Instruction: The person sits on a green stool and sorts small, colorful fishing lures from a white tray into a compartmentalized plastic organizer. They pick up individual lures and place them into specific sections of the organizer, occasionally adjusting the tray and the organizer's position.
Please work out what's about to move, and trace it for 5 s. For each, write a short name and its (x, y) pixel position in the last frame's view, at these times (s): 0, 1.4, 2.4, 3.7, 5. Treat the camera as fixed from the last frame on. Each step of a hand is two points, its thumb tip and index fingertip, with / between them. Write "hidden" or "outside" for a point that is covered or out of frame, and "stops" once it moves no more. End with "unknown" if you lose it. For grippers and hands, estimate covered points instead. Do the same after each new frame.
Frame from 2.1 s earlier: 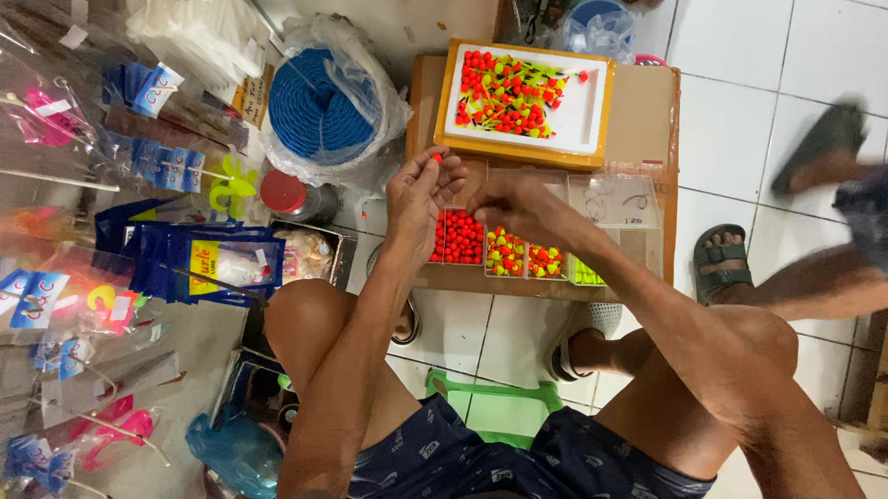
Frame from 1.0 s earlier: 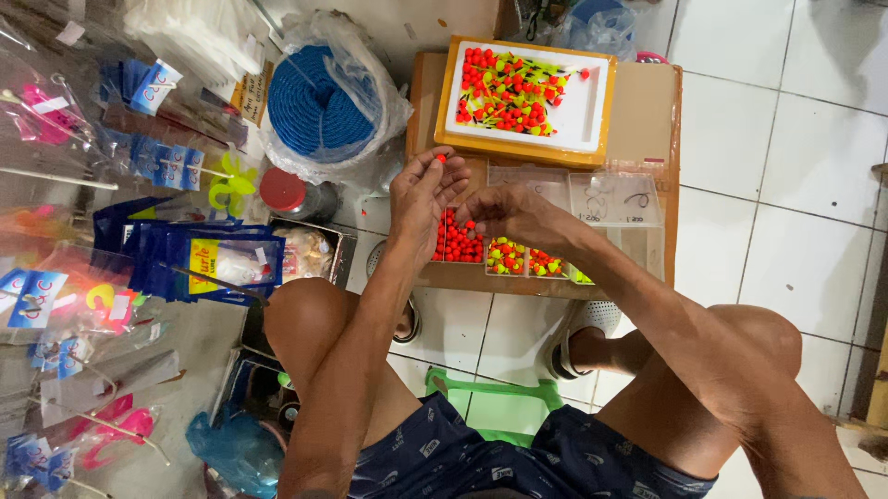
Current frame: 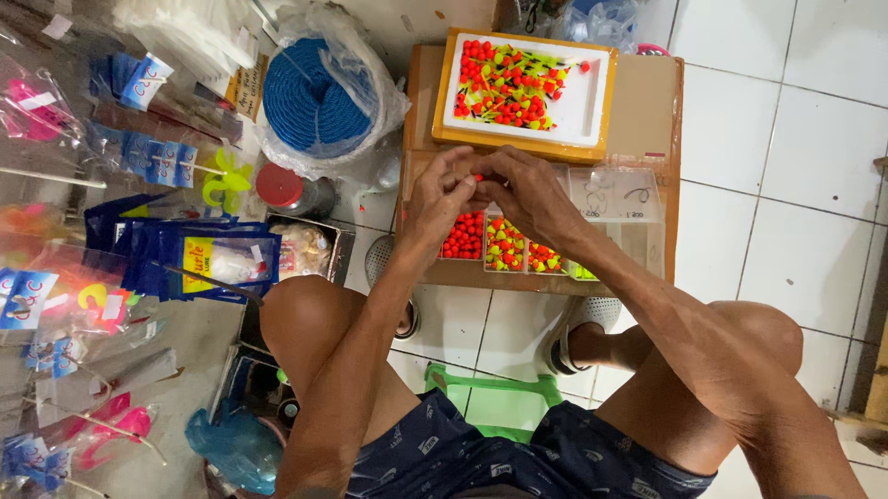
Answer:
left hand: (471, 177)/(472, 147) (473, 182)/(462, 132) (440, 161)/(444, 136) (501, 187)/(518, 178) (512, 191)/(513, 160)
right hand: (480, 181)/(472, 170) (475, 203)/(473, 200) (544, 120)/(539, 112) (560, 85)/(555, 84) (503, 181)/(498, 165)

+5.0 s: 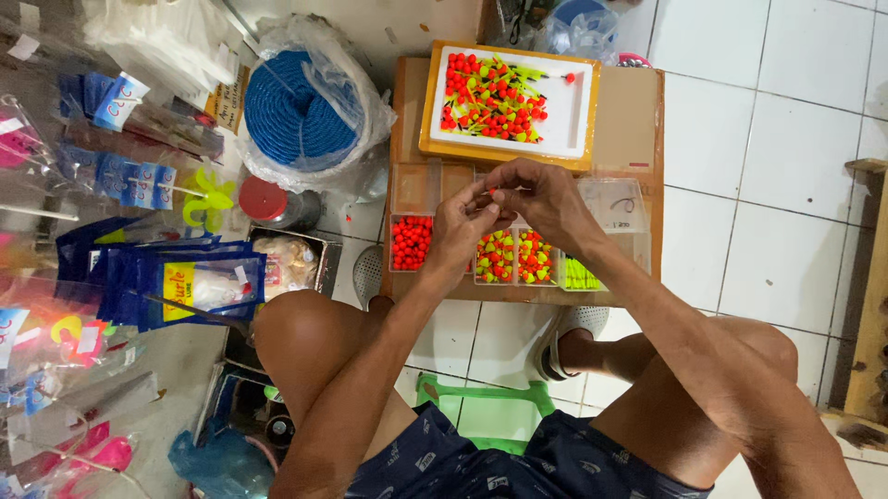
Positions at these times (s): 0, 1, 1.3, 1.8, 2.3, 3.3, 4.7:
red and yellow lure: (493, 194) (450, 172) (456, 172) (509, 197) hidden hidden hidden
left hand: (500, 206)/(500, 175) (447, 176)/(454, 157) (454, 176)/(457, 160) (498, 200)/(499, 191) (496, 198)/(504, 194) (501, 209)/(512, 207) (508, 210)/(517, 210)
right hand: (491, 197)/(486, 181) (471, 242)/(461, 232) (476, 237)/(464, 233) (514, 188)/(513, 194) (532, 240)/(527, 245) (577, 96)/(571, 82) (529, 83)/(530, 70)

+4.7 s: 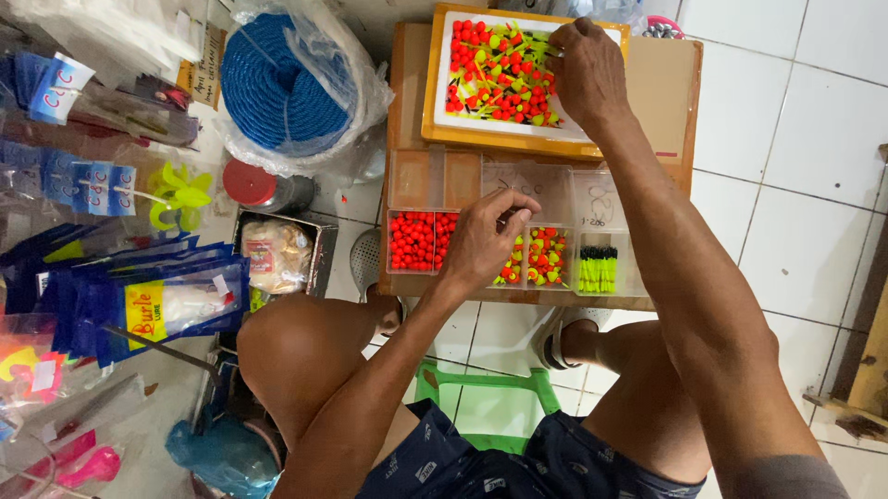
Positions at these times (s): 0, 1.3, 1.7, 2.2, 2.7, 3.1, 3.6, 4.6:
yellow stick lure with black tip: hidden hidden (535, 121) (534, 200) (558, 212) (611, 216) (591, 261) (601, 257)
yellow stick lure with black tip: hidden hidden (529, 115) (528, 199) (524, 199) (537, 211) (550, 223) (555, 226)
left hand: (526, 212)/(536, 213) (528, 215)/(539, 214) (512, 188)/(518, 161) (539, 212)/(543, 214) (535, 210)/(543, 204) (543, 229)/(542, 194) (556, 243)/(560, 220) (558, 244)/(557, 237)
right hand: (551, 56)/(554, 41) (572, 58)/(570, 54) (531, 144)/(540, 136) (545, 233)/(542, 220) (556, 237)/(557, 222) (616, 239)/(609, 208) (601, 271)/(592, 253) (609, 242)/(608, 230)

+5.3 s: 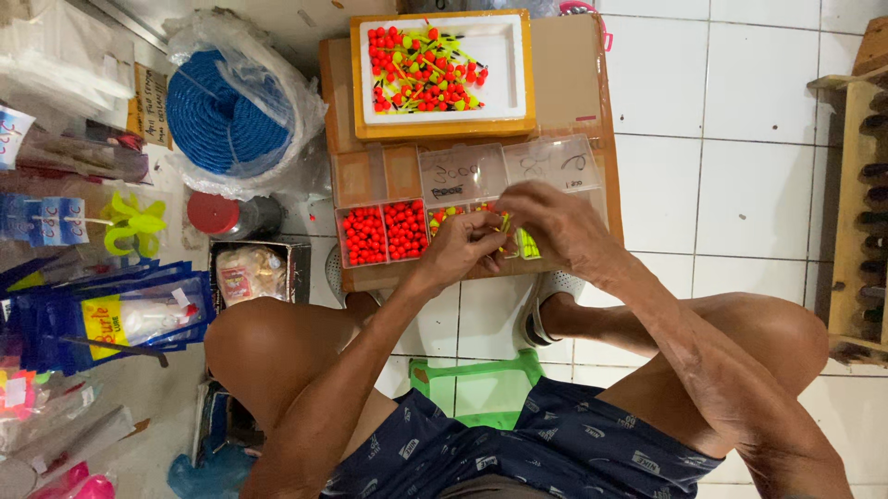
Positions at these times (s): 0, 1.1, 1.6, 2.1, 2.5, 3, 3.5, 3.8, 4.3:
yellow stick lure with black tip: (505, 222) (482, 207) (485, 206) (492, 211) (538, 224) hidden hidden hidden hidden
left hand: (507, 236)/(509, 227) (483, 207)/(475, 178) (482, 203)/(482, 174) (491, 209)/(494, 193) (472, 190)/(477, 166) (477, 197)/(484, 175) (482, 200)/(488, 181) stops
right hand: (512, 220)/(487, 210) (492, 225)/(493, 217) (494, 218)/(494, 211) (495, 220)/(491, 218) (543, 234)/(543, 224) (551, 233)/(545, 219) (548, 236)/(544, 229) (541, 222)/(530, 215) (497, 112)/(501, 99)

